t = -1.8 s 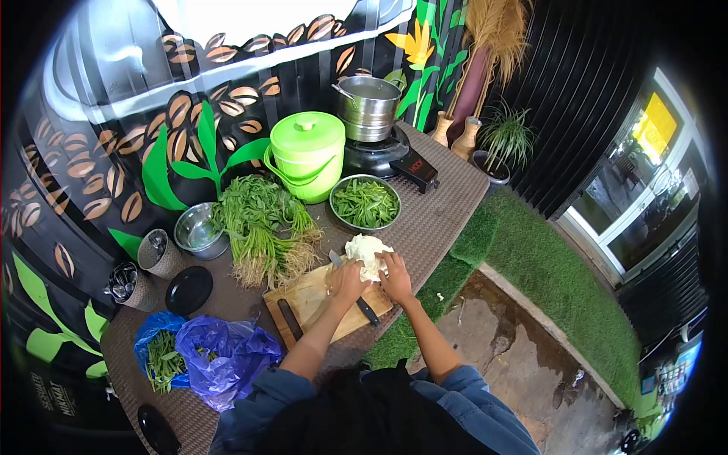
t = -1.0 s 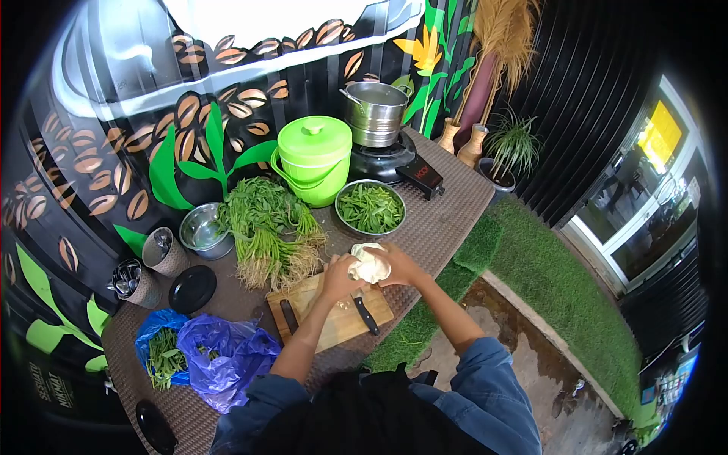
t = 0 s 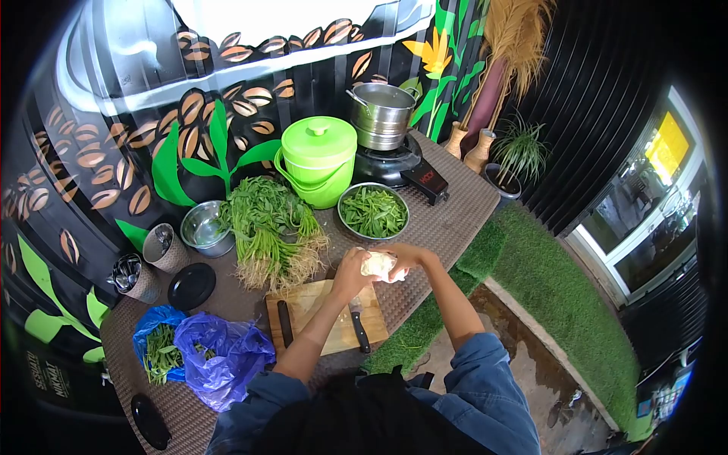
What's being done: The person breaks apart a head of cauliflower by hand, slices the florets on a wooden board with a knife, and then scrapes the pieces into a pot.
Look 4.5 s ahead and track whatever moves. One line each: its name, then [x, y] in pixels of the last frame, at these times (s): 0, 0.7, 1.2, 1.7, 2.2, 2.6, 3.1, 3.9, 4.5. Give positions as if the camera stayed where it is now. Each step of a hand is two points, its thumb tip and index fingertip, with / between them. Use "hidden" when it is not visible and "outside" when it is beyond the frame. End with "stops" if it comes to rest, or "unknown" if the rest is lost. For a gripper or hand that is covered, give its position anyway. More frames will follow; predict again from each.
left hand: [378, 276]/[369, 254] [378, 266]/[376, 242] [366, 266]/[366, 245] [370, 267]/[372, 244] [373, 267]/[377, 253] [374, 270]/[376, 254] [374, 271]/[375, 257] [374, 275]/[373, 266] [370, 282]/[368, 276]
right hand: [393, 277]/[372, 246] [387, 277]/[372, 242] [382, 270]/[365, 243] [385, 271]/[367, 245] [388, 273]/[368, 245] [388, 274]/[367, 243] [388, 273]/[367, 242] [374, 251]/[379, 242] [372, 254]/[372, 245]

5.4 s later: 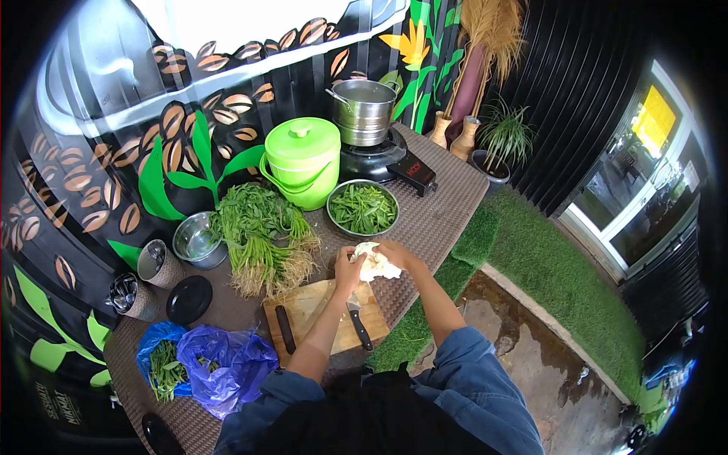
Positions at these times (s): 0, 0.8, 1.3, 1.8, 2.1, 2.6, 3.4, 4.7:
large white cauliflower head: [377, 263] [378, 263] [388, 262] [389, 257] [393, 255] [398, 254] [396, 261] [394, 270]
smaller cauliflower chunk: hidden hidden hidden hidden hidden [376, 278] [360, 271] [335, 306]
left hand: [366, 251]/[355, 246] [371, 257]/[358, 244] [385, 257]/[370, 247] [383, 263]/[384, 267] [393, 264]/[398, 269] [383, 277]/[380, 265] [358, 262]/[353, 252] [326, 306]/[323, 294]
right hand: [374, 245]/[373, 241] [381, 248]/[377, 240] [394, 250]/[394, 235] [394, 257]/[394, 238] [397, 255]/[401, 239] [406, 254]/[409, 250] [399, 261]/[401, 262] [358, 297]/[357, 300]

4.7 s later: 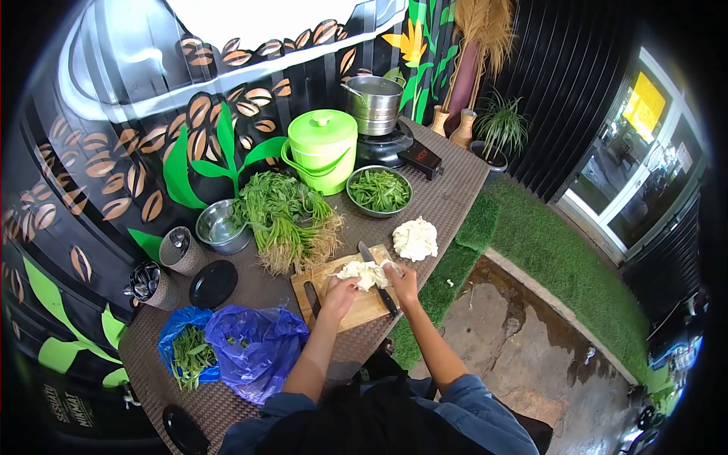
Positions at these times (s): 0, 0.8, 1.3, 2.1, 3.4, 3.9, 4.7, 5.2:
smaller cauliflower chunk: [364, 274] [372, 259] [369, 259] [365, 267] [367, 270] [367, 268] [346, 272] [325, 288]
left hand: [356, 274]/[352, 264] [361, 252]/[370, 253] [349, 272]/[344, 262] [365, 267]/[365, 261] [361, 261]/[362, 260] [353, 257]/[357, 255] [348, 268]/[346, 261] [318, 287]/[310, 279]
right hand: [386, 263]/[384, 267] [387, 244]/[385, 246] [388, 251]/[387, 251] [386, 257]/[384, 254] [371, 267]/[375, 258] [373, 262]/[372, 256] [371, 265]/[371, 260] [357, 289]/[357, 282]

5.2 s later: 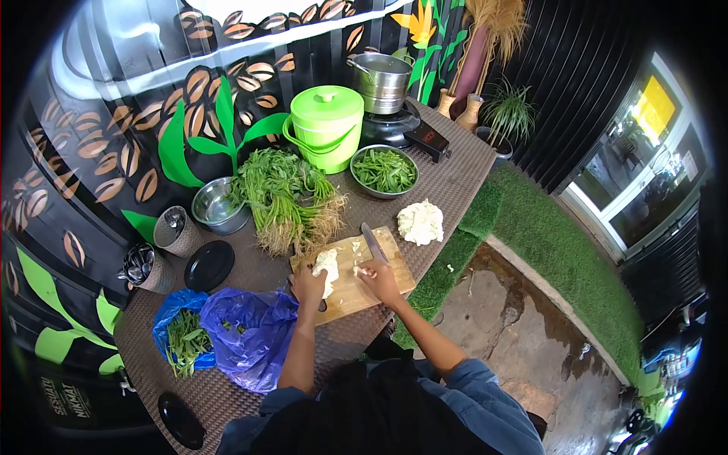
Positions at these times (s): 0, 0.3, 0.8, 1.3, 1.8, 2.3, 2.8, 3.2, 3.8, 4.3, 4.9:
black-handled kitchen knife: [379, 256] [379, 256] [379, 256] [385, 245] [403, 257] [394, 272] [394, 262] [384, 260] [378, 264] [376, 266] [371, 270]
left hand: [318, 270]/[310, 261] [357, 263]/[353, 253] [347, 276]/[346, 265] [361, 261]/[363, 259] [360, 253]/[359, 249] [349, 254]/[347, 250] [364, 266]/[362, 264] stops
right hand: [360, 272]/[360, 265] [358, 271]/[361, 263] [359, 245]/[355, 239] [374, 260]/[378, 249] [397, 265]/[401, 265] [391, 282]/[395, 282] [383, 279]/[389, 275] [380, 275]/[387, 271] [376, 286]/[383, 282] [379, 282]/[385, 278] [374, 294]/[382, 279]

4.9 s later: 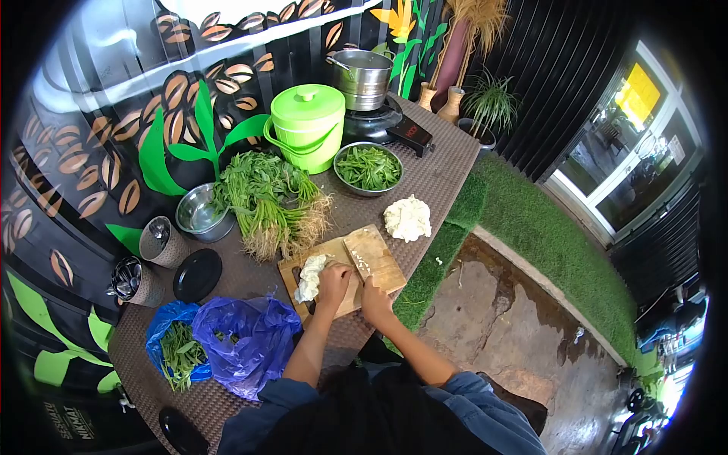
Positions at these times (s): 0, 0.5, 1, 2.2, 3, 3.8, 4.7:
right hand: [365, 293]/[372, 278] [364, 289]/[371, 274] [362, 288]/[369, 277] [357, 289]/[365, 280] [357, 285]/[365, 274] [358, 294]/[365, 283] [374, 279]/[380, 274]

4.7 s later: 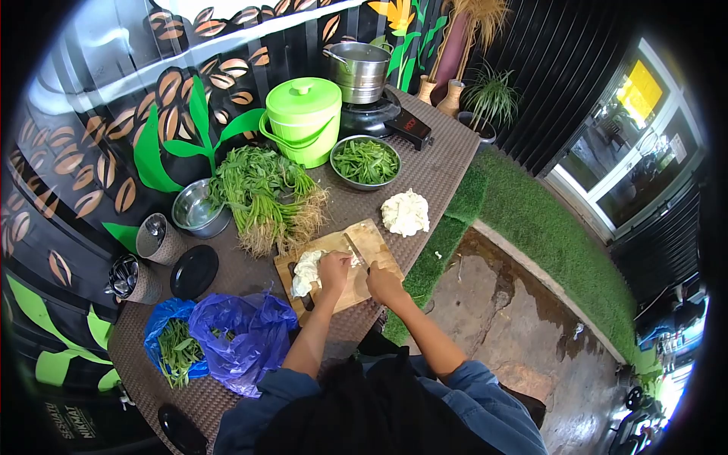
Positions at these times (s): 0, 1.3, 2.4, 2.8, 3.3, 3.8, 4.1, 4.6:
left hand: [352, 256]/[350, 253] [350, 256]/[349, 253] [347, 259]/[347, 256] [347, 260]/[348, 256] [347, 260]/[345, 261] [330, 284]/[330, 270] [339, 270]/[338, 261] [339, 270]/[336, 261]
right hand: [370, 275]/[376, 269] [361, 285]/[367, 274] [357, 283]/[365, 274] [360, 278]/[366, 271] [362, 279]/[367, 266] [363, 287]/[370, 278] [369, 276]/[376, 270] [363, 284]/[370, 279]

